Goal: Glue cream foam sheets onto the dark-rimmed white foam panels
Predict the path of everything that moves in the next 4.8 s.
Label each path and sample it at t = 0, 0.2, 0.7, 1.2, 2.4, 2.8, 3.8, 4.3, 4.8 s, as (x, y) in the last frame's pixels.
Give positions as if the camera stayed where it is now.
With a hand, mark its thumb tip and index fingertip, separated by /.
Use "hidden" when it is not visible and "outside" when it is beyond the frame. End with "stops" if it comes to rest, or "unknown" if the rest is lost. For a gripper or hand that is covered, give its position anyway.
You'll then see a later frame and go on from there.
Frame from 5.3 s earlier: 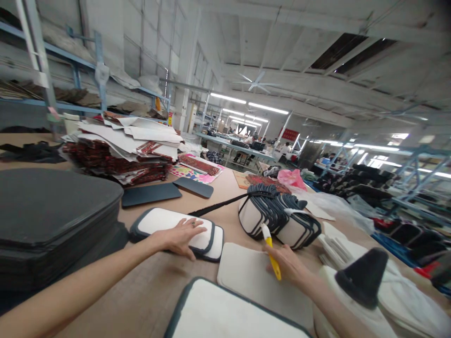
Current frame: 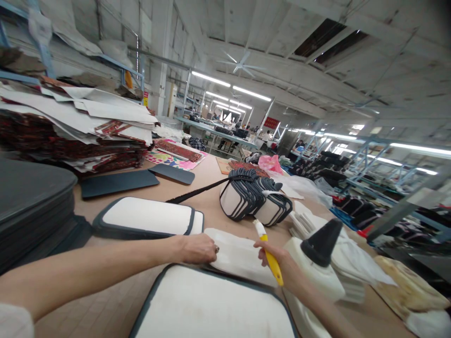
yellow-handled glue brush: (268, 252) (270, 249) (239, 284) (251, 330) outside outside outside outside outside
cream foam sheet: (238, 254) (240, 255) (236, 236) (217, 209) (231, 305) outside outside outside outside
left hand: (208, 257)/(204, 264) (205, 254)/(204, 262) (213, 211)/(218, 211) (196, 181)/(204, 174) (170, 276)/(180, 260) (162, 313)/(183, 293) outside/(178, 302) outside/(175, 301) (150, 327)/(179, 288)
right hand: (261, 247)/(256, 249) (265, 242)/(256, 240) (217, 283)/(219, 293) (233, 331)/outside (313, 337)/(318, 288) outside/(311, 317) unknown

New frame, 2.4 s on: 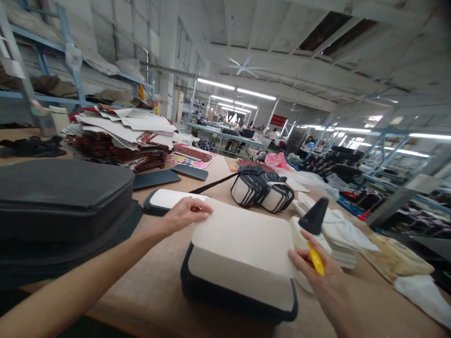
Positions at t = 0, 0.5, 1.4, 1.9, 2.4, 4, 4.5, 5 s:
yellow-handled glue brush: (314, 255) (311, 283) (311, 283) (312, 283) (312, 283) (285, 262) hidden hidden
cream foam sheet: (243, 238) (244, 265) (243, 265) (244, 267) (232, 258) (238, 266) stops
left hand: (209, 217)/(212, 213) (204, 242)/(214, 235) (199, 254)/(212, 238) (203, 262)/(210, 238) (197, 250)/(210, 235) (211, 257)/(220, 230) (200, 243)/(203, 224) (198, 243)/(203, 225)
right hand: (291, 250)/(300, 234) (288, 275)/(296, 253) unknown

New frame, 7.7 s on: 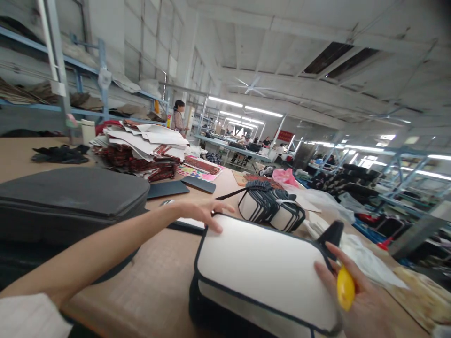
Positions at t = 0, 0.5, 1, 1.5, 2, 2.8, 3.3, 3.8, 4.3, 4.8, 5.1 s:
yellow-handled glue brush: (345, 282) (320, 297) (316, 247) (263, 224) (274, 230) (286, 236) (300, 228) (258, 242) (250, 256) (332, 251) (285, 242)
dark-rimmed white foam panel: (264, 269) (251, 292) (247, 287) stops
left hand: (224, 235)/(237, 217) (215, 254)/(224, 248) (233, 237)/(240, 242) (224, 241)/(229, 247) (226, 242)/(230, 246) (226, 240)/(229, 246) (225, 227)/(235, 233) (212, 283)/(231, 293) (201, 272)/(224, 281) (230, 234)/(238, 240) (237, 254)/(240, 244)
right hand: (315, 261)/(323, 246) (297, 284)/(303, 272) (303, 240)/(300, 228) (256, 220)/(256, 227) (268, 229)/(271, 235) (277, 236)/(280, 242) (285, 225)/(285, 229) (253, 240)/(257, 251) (237, 255)/(243, 266) (305, 245)/(304, 251) (277, 238)/(269, 234)

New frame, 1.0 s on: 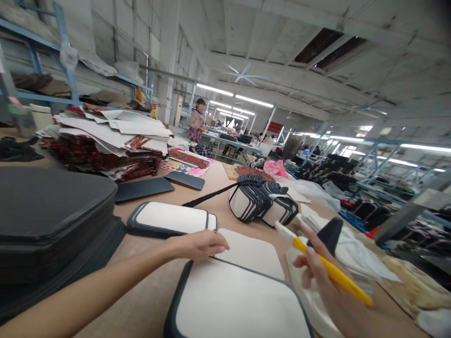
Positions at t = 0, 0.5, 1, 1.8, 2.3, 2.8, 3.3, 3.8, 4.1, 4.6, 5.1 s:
yellow-handled glue brush: (321, 261) (255, 227) (267, 231) (280, 239) (298, 233) (250, 257) (240, 288) (345, 271) (280, 248) (273, 254) (272, 254)
left hand: (220, 250)/(228, 255) (211, 250)/(216, 257) (213, 250)/(218, 255) (213, 248)/(217, 254) (211, 236)/(223, 243) (189, 327)/(216, 337) (175, 308)/(206, 320) (216, 247)/(226, 254) (226, 264)/(229, 251) (221, 257)/(224, 253) (219, 249)/(221, 254)
right hand: (305, 253)/(299, 234) (247, 224)/(247, 231) (260, 231)/(264, 237) (270, 239)/(274, 246) (281, 230)/(281, 234) (244, 256)/(250, 269) (223, 289)/(230, 305) (310, 264)/(307, 267) (271, 244)/(262, 238) (268, 267)/(261, 252) (266, 264)/(260, 254)

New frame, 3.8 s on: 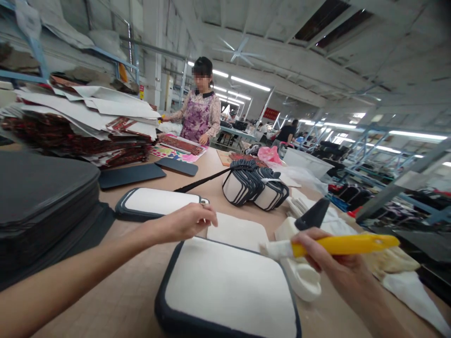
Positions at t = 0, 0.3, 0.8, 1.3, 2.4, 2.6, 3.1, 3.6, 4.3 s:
yellow-handled glue brush: (328, 246) (269, 228) (263, 234) (261, 234) (356, 254) (329, 275) (312, 287) (312, 287) (309, 288)
cream foam sheet: (238, 233) (238, 233) (238, 230) (237, 231) (260, 247) (250, 277) (240, 285) (241, 288) (220, 270)
left hand: (205, 229)/(215, 235) (217, 244)/(220, 233) (213, 238)/(215, 234) (210, 232)/(212, 236) (199, 220)/(206, 194) (186, 263)/(201, 247) (177, 279)/(190, 272) (176, 288)/(186, 287) (179, 275)/(189, 274)
right hand: (296, 241)/(292, 244) (260, 225)/(252, 220) (257, 246)/(251, 233) (255, 243)/(250, 235) (313, 244)/(321, 220) (301, 269)/(306, 246) (287, 278)/(295, 256) stops

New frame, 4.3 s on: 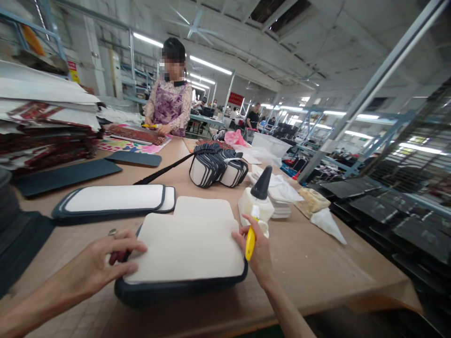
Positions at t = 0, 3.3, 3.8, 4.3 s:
yellow-handled glue brush: (252, 236) hidden hidden (230, 199)
cream foam sheet: (187, 247) (183, 235) stops
dark-rimmed white foam panel: (111, 199) (111, 199) (125, 206) (115, 174)
left hand: (134, 259)/(147, 256) (108, 205)/(114, 194) (125, 196)/(122, 195) (117, 160)/(121, 159)

